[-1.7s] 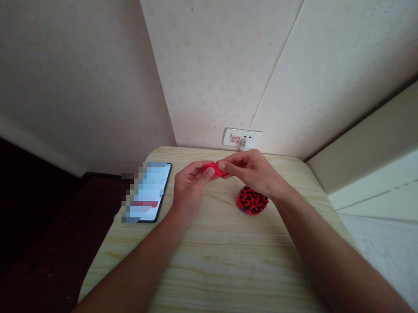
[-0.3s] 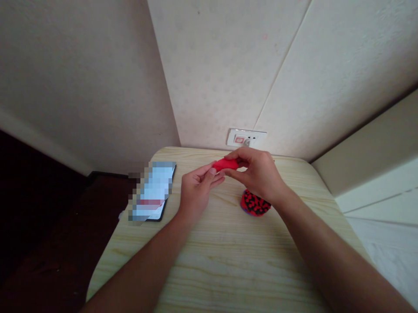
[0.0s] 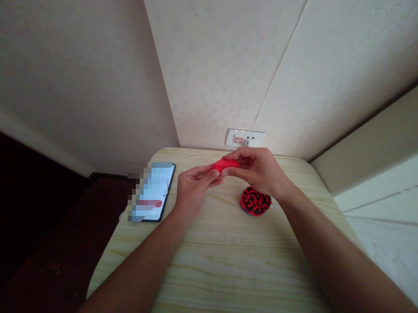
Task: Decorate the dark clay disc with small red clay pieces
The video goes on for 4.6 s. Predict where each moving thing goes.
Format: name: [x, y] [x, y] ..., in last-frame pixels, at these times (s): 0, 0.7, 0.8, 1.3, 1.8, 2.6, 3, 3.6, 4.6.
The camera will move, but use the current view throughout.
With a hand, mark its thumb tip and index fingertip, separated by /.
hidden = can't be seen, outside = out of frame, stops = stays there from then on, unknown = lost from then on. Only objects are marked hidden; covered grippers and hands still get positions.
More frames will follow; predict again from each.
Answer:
red clay piece: [224, 164] [225, 166] [225, 166] [224, 168] [221, 172] [221, 178] [217, 176] [223, 177] [213, 170]
left hand: [221, 169]/[216, 166] [224, 173]/[219, 163] [225, 173]/[221, 163] [221, 168]/[221, 163] [224, 169]/[224, 165] [221, 169]/[223, 182] [231, 173]/[228, 185] [236, 178]/[232, 188] [220, 169]/[222, 171]
right hand: [220, 173]/[222, 165] [224, 172]/[224, 167] [224, 173]/[225, 166] [224, 163]/[222, 165] [220, 167]/[220, 167] [215, 165]/[225, 182] [214, 165]/[223, 180] [215, 164]/[230, 180] [220, 171]/[212, 165]

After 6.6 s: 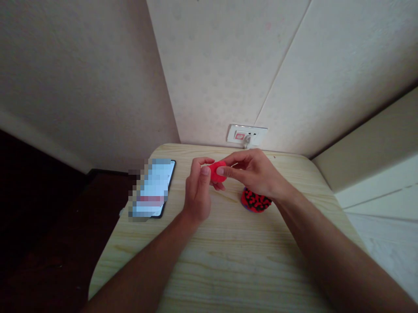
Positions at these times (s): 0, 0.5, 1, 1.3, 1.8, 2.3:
red clay piece: [216, 172] [219, 181] [214, 176] [212, 176] [211, 184] [207, 186]
left hand: [208, 163]/[214, 166] [212, 164]/[214, 178] [207, 159]/[211, 182] [199, 157]/[212, 185] [195, 156]/[219, 158] [191, 154]/[222, 158]
right hand: [217, 171]/[216, 177] [213, 164]/[224, 184] [201, 188]/[213, 191] [204, 188]/[213, 192] [212, 188]/[217, 186] [209, 194]/[201, 183]

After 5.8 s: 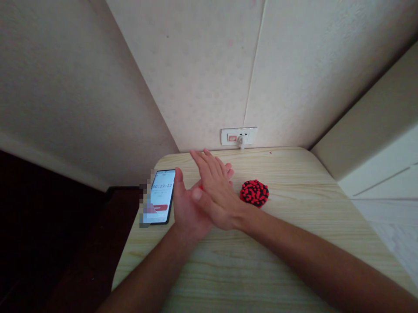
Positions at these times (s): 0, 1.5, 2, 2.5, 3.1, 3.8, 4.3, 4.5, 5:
red clay piece: hidden [207, 181] [213, 181] [216, 176] [216, 182] [213, 186] [207, 182] [212, 180] [213, 180]
left hand: [182, 167]/[217, 156] [202, 169]/[209, 181] [216, 177]/[222, 189] [221, 182]/[224, 186] [207, 180]/[212, 197] [209, 178]/[212, 198] [210, 177]/[213, 190] [215, 177]/[216, 187] [219, 181]/[216, 197]
right hand: [187, 193]/[189, 154] [200, 166]/[214, 180] [211, 161]/[222, 181] [208, 160]/[219, 174] [207, 174]/[211, 182] [202, 176]/[206, 186] [203, 176]/[200, 183] [206, 171]/[206, 178] [205, 167]/[213, 191]

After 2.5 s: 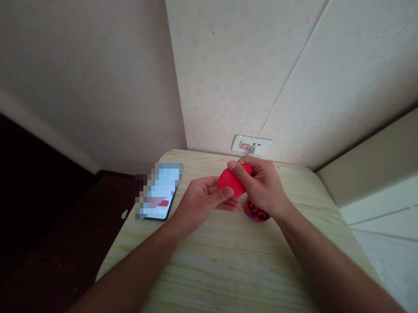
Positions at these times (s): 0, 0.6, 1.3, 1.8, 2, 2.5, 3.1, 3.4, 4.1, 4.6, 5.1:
red clay piece: [233, 181] [232, 186] [229, 190] [225, 185] [227, 184] [229, 184] [231, 191] [228, 188] [225, 190] [219, 190] [217, 181]
left hand: [239, 188]/[238, 192] [223, 183]/[224, 201] [225, 181]/[223, 202] [230, 180]/[226, 194] [233, 182]/[228, 192] [236, 186]/[227, 202] [229, 184]/[223, 200] [222, 175]/[219, 194] [231, 181]/[223, 195] [214, 171]/[219, 188] [212, 167]/[224, 178]
right hand: [227, 163]/[234, 179] [225, 176]/[225, 185] [222, 178]/[222, 189] [225, 178]/[217, 184] [224, 174]/[222, 181] [225, 169]/[226, 196] [221, 173]/[227, 197] [221, 172]/[231, 191] [220, 170]/[233, 194] [214, 175]/[215, 208] [216, 170]/[218, 201]

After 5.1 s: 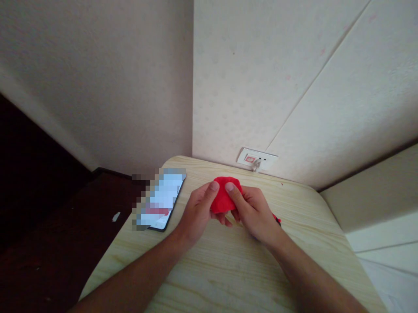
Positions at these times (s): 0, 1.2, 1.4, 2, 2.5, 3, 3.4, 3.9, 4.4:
red clay piece: [224, 195] [228, 198] [227, 195] [230, 194] [233, 198] [234, 194] [237, 193] [232, 185] [224, 187]
left hand: [221, 180]/[231, 192] [222, 184]/[225, 202] [221, 183]/[224, 204] [223, 185]/[218, 216] [226, 189]/[227, 227] [224, 187]/[217, 216] [224, 189]/[223, 214] [228, 190]/[223, 199] [224, 186]/[221, 196]
right hand: [225, 183]/[224, 215] [222, 190]/[227, 220] [221, 193]/[221, 222] [215, 206]/[229, 224] [215, 205]/[230, 227] [212, 212]/[222, 224] [219, 214]/[222, 221] [224, 205]/[223, 213] [217, 207]/[221, 212]

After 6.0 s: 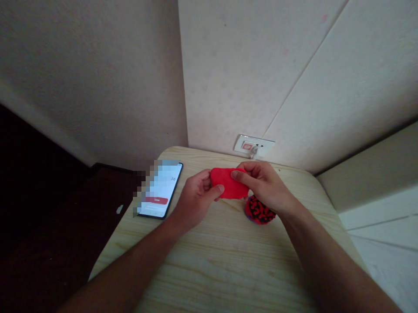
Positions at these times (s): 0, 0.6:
red clay piece: [229, 183] [226, 192]
left hand: [230, 187]/[225, 183] [220, 176]/[220, 190]
right hand: [227, 173]/[236, 185] [222, 180]/[215, 168]

